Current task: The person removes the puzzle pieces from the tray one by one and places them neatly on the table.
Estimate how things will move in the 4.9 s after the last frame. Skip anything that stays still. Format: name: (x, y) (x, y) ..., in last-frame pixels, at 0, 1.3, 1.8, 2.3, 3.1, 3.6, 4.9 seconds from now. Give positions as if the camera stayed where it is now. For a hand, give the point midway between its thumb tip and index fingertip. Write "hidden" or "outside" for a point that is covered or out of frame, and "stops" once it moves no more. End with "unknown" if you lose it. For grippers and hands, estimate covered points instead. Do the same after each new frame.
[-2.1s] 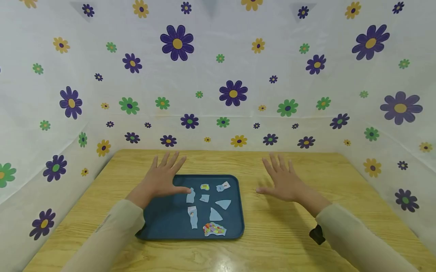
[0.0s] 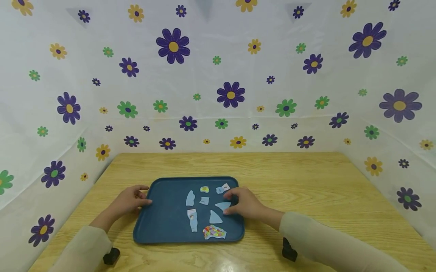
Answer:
light blue triangular puzzle piece: (223, 206) (223, 206) (223, 203) (230, 188) (244, 168) (251, 160) (253, 164)
right hand: (224, 203) (223, 206) (223, 203) (229, 188) (242, 168) (250, 160) (252, 164)

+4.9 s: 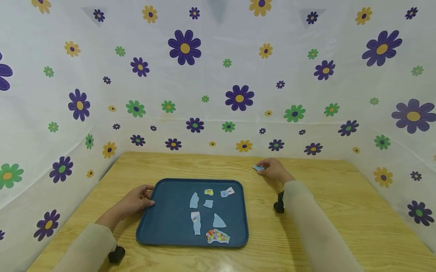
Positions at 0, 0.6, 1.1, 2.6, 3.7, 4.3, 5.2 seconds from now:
right hand: (257, 168) (257, 168) (256, 168) (251, 170) (233, 181) (228, 186) (226, 190)

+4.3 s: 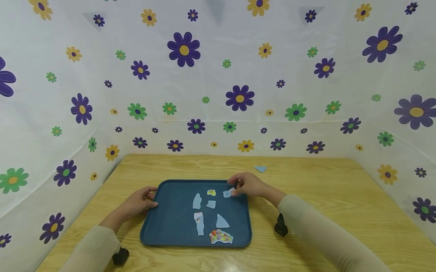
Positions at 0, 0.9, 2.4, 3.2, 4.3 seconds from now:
blue and white puzzle piece: (229, 193) (229, 194) (230, 190) (246, 181) (262, 176)
right hand: (230, 186) (228, 190) (231, 187) (247, 179) (262, 174)

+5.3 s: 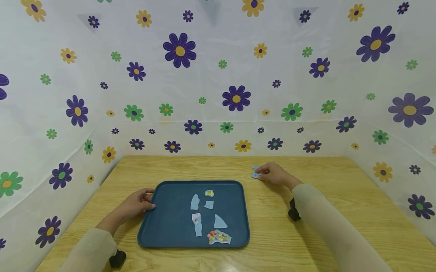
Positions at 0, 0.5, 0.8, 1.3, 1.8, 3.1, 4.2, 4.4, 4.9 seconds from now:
right hand: (257, 174) (257, 173) (257, 174) (257, 174) (255, 172) (226, 183) (209, 189) stops

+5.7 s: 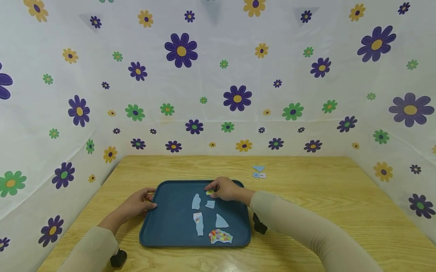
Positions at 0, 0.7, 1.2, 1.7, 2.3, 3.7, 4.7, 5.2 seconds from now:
small yellow-green puzzle piece: (209, 193) (214, 189) (223, 187) (236, 182) (248, 181) (261, 182) stops
right hand: (209, 191) (214, 187) (222, 185) (235, 181) (247, 181) (259, 181) stops

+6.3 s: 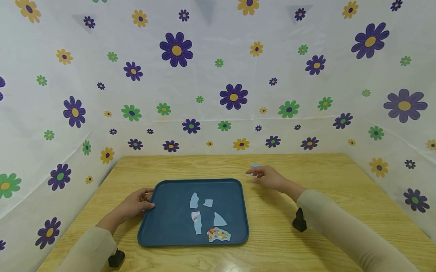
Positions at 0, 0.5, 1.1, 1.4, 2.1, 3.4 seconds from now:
right hand: (250, 175) (238, 179) (222, 188) (215, 194) (210, 200) (208, 202)

